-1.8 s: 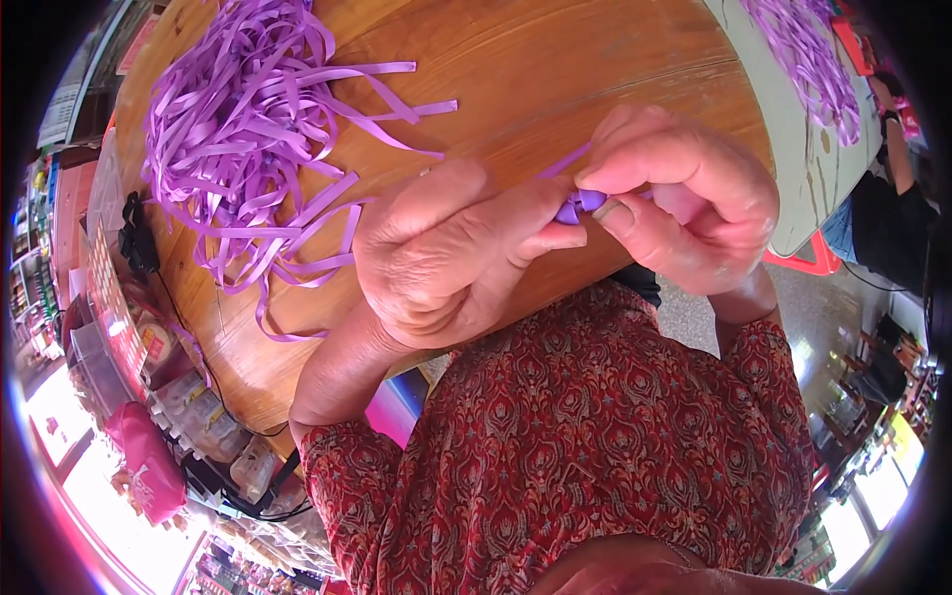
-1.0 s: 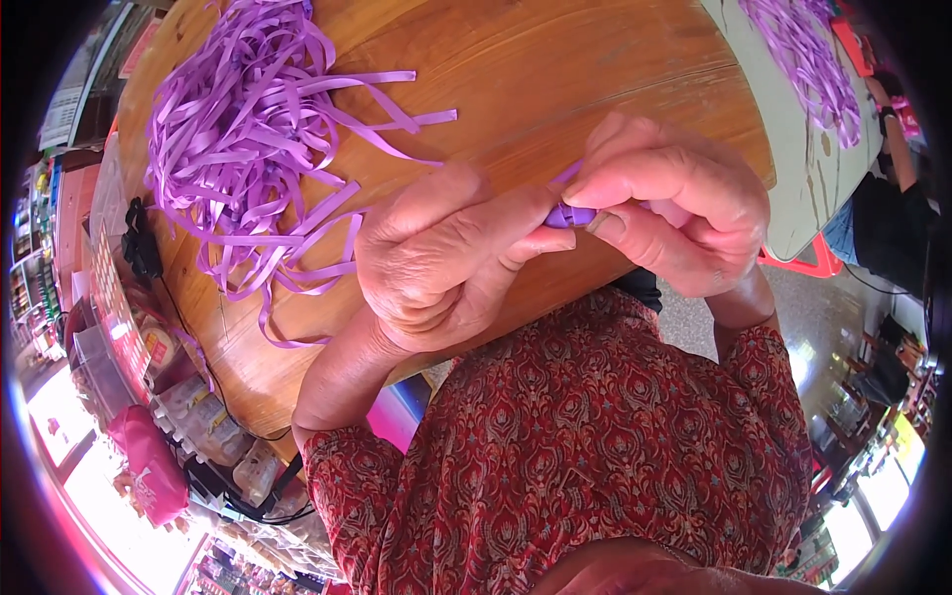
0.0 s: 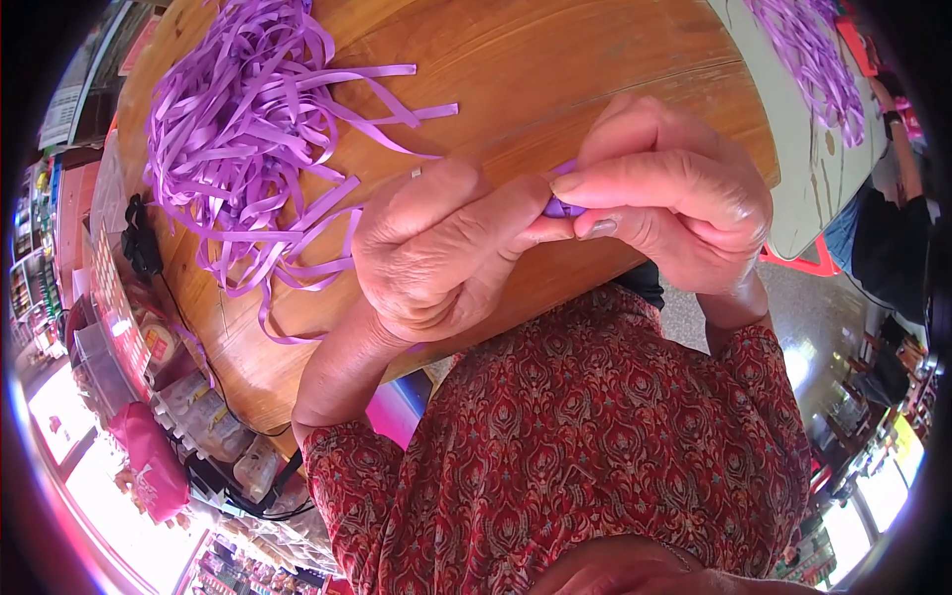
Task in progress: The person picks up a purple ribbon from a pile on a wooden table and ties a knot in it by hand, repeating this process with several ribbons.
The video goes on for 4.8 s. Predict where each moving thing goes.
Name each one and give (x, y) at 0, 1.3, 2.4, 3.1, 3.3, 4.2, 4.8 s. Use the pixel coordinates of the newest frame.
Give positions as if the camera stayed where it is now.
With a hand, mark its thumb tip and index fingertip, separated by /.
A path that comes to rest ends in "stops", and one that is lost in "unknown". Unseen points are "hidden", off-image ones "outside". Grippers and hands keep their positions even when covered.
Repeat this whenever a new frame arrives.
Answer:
purple ribbon with plastic clasps: (564, 207) (560, 209) (492, 174) (465, 156) (450, 128) (451, 12) (446, 33)
left hand: (550, 226)/(553, 183) (559, 236)/(550, 186) (469, 165)/(467, 171) (447, 164)/(455, 160) (462, 143)/(448, 95) (434, 35)/(424, 8) (440, 65)/(424, 35)
right hand: (578, 232)/(566, 176) (578, 235)/(566, 177) (515, 196)/(515, 166) (495, 176)/(510, 162) (509, 134)/(508, 110) (481, 26)/outside (477, 43)/(455, 8)

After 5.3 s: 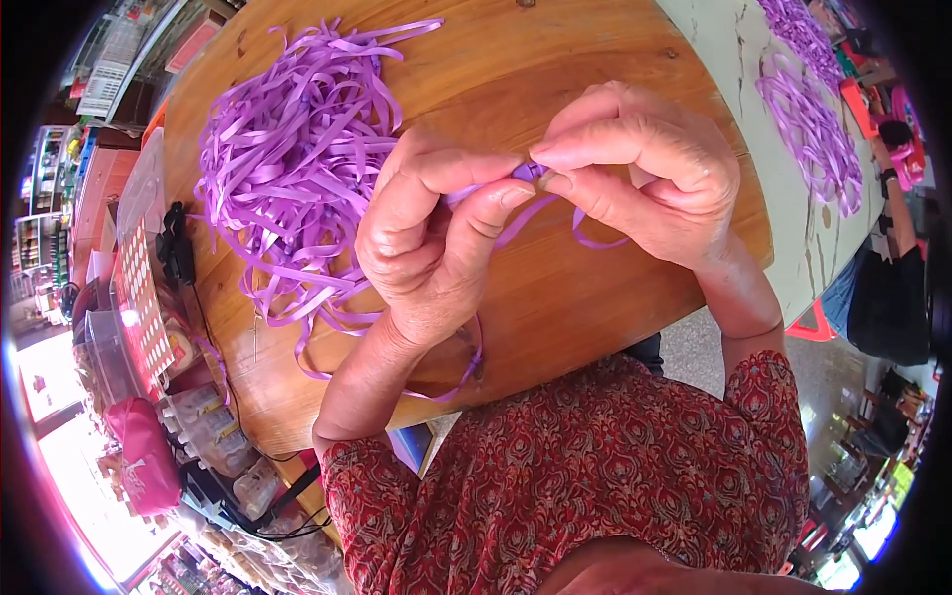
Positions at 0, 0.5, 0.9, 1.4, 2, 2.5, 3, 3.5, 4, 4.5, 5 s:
purple ribbon with plastic clasps: (528, 171) (543, 197) (557, 205) (528, 167) (522, 153) (531, 142) (536, 148) (539, 152) (528, 149) (521, 150) (524, 158)
left hand: (525, 192)/(510, 164) (548, 214)/(528, 193) (559, 220)/(541, 201) (517, 184)/(507, 171) (494, 163)/(494, 155) (510, 161)/(517, 148) (523, 163)/(518, 154) (531, 168)/(527, 156) (516, 161)/(509, 148) (515, 160)/(514, 141) (513, 166)/(513, 161)
right hand: (553, 173)/(541, 157) (571, 194)/(557, 177) (574, 214)/(569, 187) (553, 190)/(532, 147) (539, 169)/(516, 122) (548, 145)/(524, 111) (553, 160)/(528, 119) (558, 168)/(545, 136) (539, 164)/(540, 142) (532, 147)/(544, 152) (523, 162)/(544, 168)

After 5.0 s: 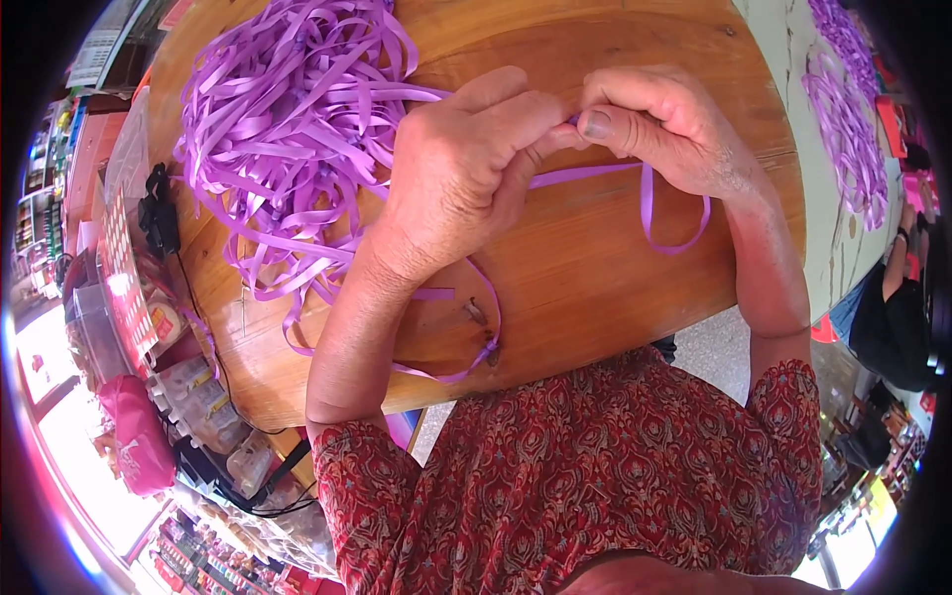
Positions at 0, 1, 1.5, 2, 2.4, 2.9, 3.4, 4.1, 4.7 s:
purple ribbon with plastic clasps: (574, 120) (582, 120) (566, 101) (561, 100) (577, 88) (573, 105) (574, 106) (567, 116) (563, 155)
left hand: (559, 128)/(560, 123) (576, 138)/(574, 129) (568, 125)/(556, 104) (552, 118)/(550, 91) (544, 104)/(544, 78) (542, 110)/(545, 82) (554, 112)/(564, 95) (554, 124)/(558, 125) (557, 167)/(549, 166)
right hand: (577, 126)/(594, 135) (594, 95)/(591, 167) (589, 88)/(577, 119) (592, 100)/(571, 80) (605, 91)/(591, 78) (596, 111)/(588, 81) (591, 117)/(583, 84) (582, 140)/(575, 92) (593, 176)/(610, 167)

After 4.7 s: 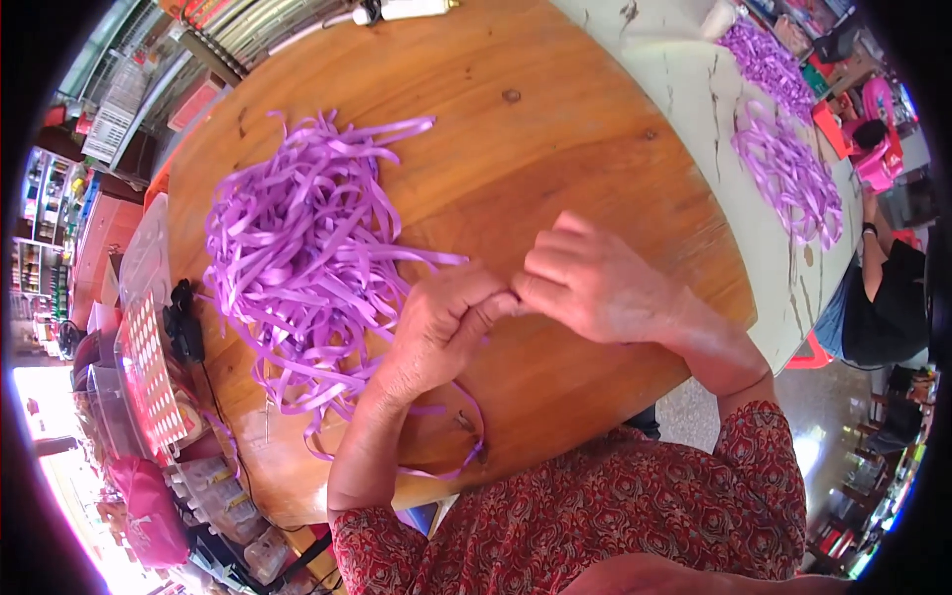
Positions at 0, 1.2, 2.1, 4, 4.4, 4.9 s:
purple ribbon with plastic clasps: (513, 295) (510, 307) (494, 260) (532, 317) (555, 346) (526, 288)
left hand: (510, 305)/(505, 304) (524, 333)/(514, 326) (486, 268)/(493, 269) (528, 324)/(525, 320) (559, 360)/(549, 349) (515, 306)/(517, 297)
right hand: (538, 307)/(550, 297) (521, 323)/(532, 338) (538, 229)/(529, 283) (564, 329)/(550, 298) (593, 348)/(570, 324) (537, 312)/(535, 282)

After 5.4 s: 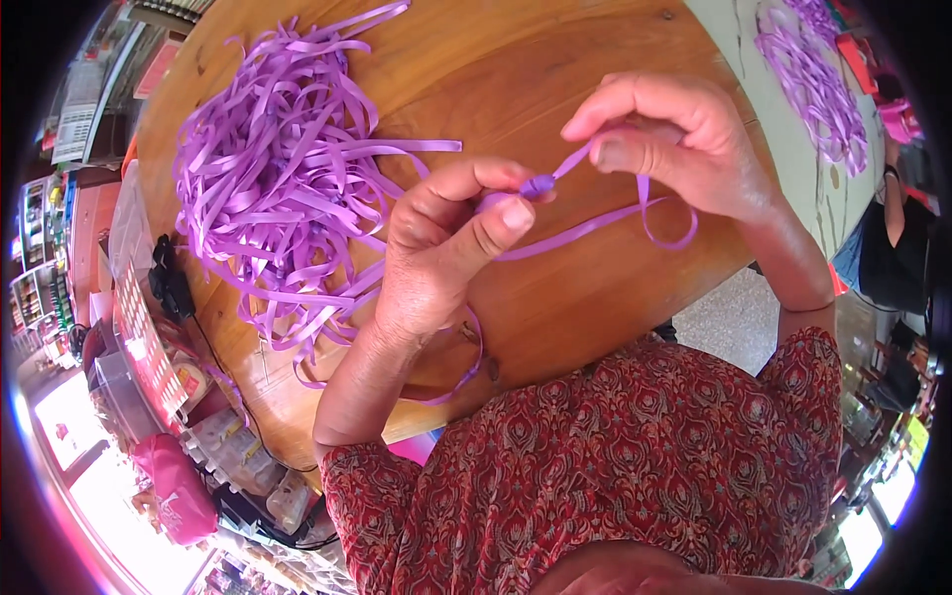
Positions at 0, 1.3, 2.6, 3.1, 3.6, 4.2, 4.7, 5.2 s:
purple ribbon with plastic clasps: (537, 186) (726, 311) (593, 371) (641, 384) (617, 348) (607, 368) (601, 371) (591, 359)
left hand: (525, 202)/(528, 164) (439, 589)/(441, 545) (561, 407)/(601, 346) (603, 412)/(647, 355) (601, 359)/(596, 348) (606, 371)/(595, 366) (601, 377)/(591, 367) (594, 366)/(583, 350)
right hand: (594, 157)/(578, 135) (793, 184)/(771, 186) (686, 361)/(679, 340) (655, 378)/(649, 368) (634, 352)/(621, 335) (623, 368)/(612, 351) (616, 369)/(611, 356) (605, 361)/(600, 350)

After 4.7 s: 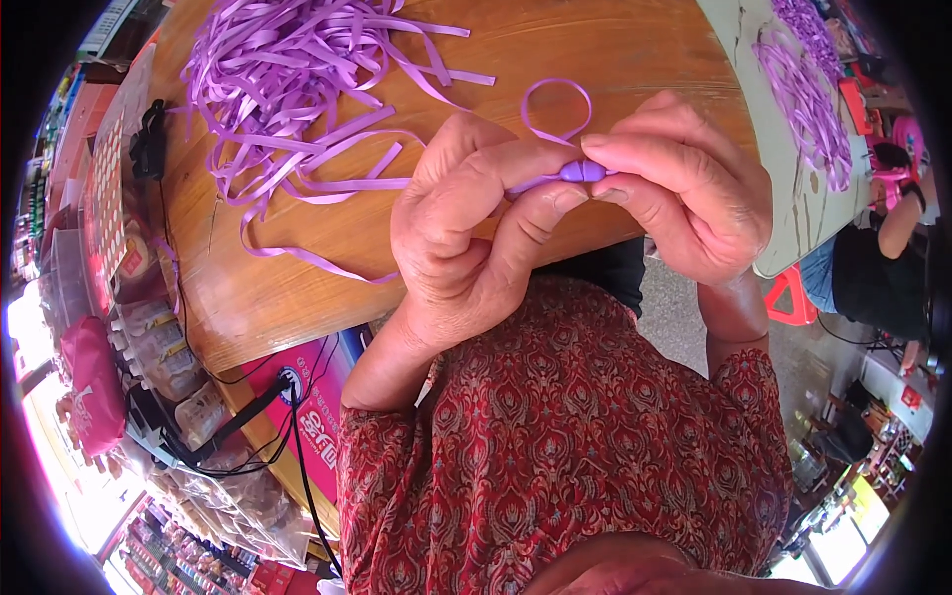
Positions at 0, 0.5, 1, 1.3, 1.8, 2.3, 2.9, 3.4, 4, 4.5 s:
purple ribbon with plastic clasps: (582, 171) (570, 169) (573, 206) (573, 222) (576, 242) (559, 236) (564, 230) (563, 229) (566, 235) (573, 234)
left hand: (580, 192)/(572, 155) (572, 188)/(562, 151) (576, 230)/(558, 189) (571, 245)/(554, 205) (565, 272)/(560, 225) (574, 290)/(567, 260) (574, 250)/(555, 213) (576, 250)/(559, 212) (567, 258)/(553, 220) (564, 257)/(557, 226)
right hand: (597, 183)/(594, 135) (584, 182)/(581, 143) (574, 240)/(571, 171) (570, 258)/(577, 192) (566, 278)/(587, 221) (572, 266)/(568, 283) (615, 205)/(572, 226) (570, 255)/(571, 199) (577, 261)/(575, 211) (565, 258)/(579, 231)

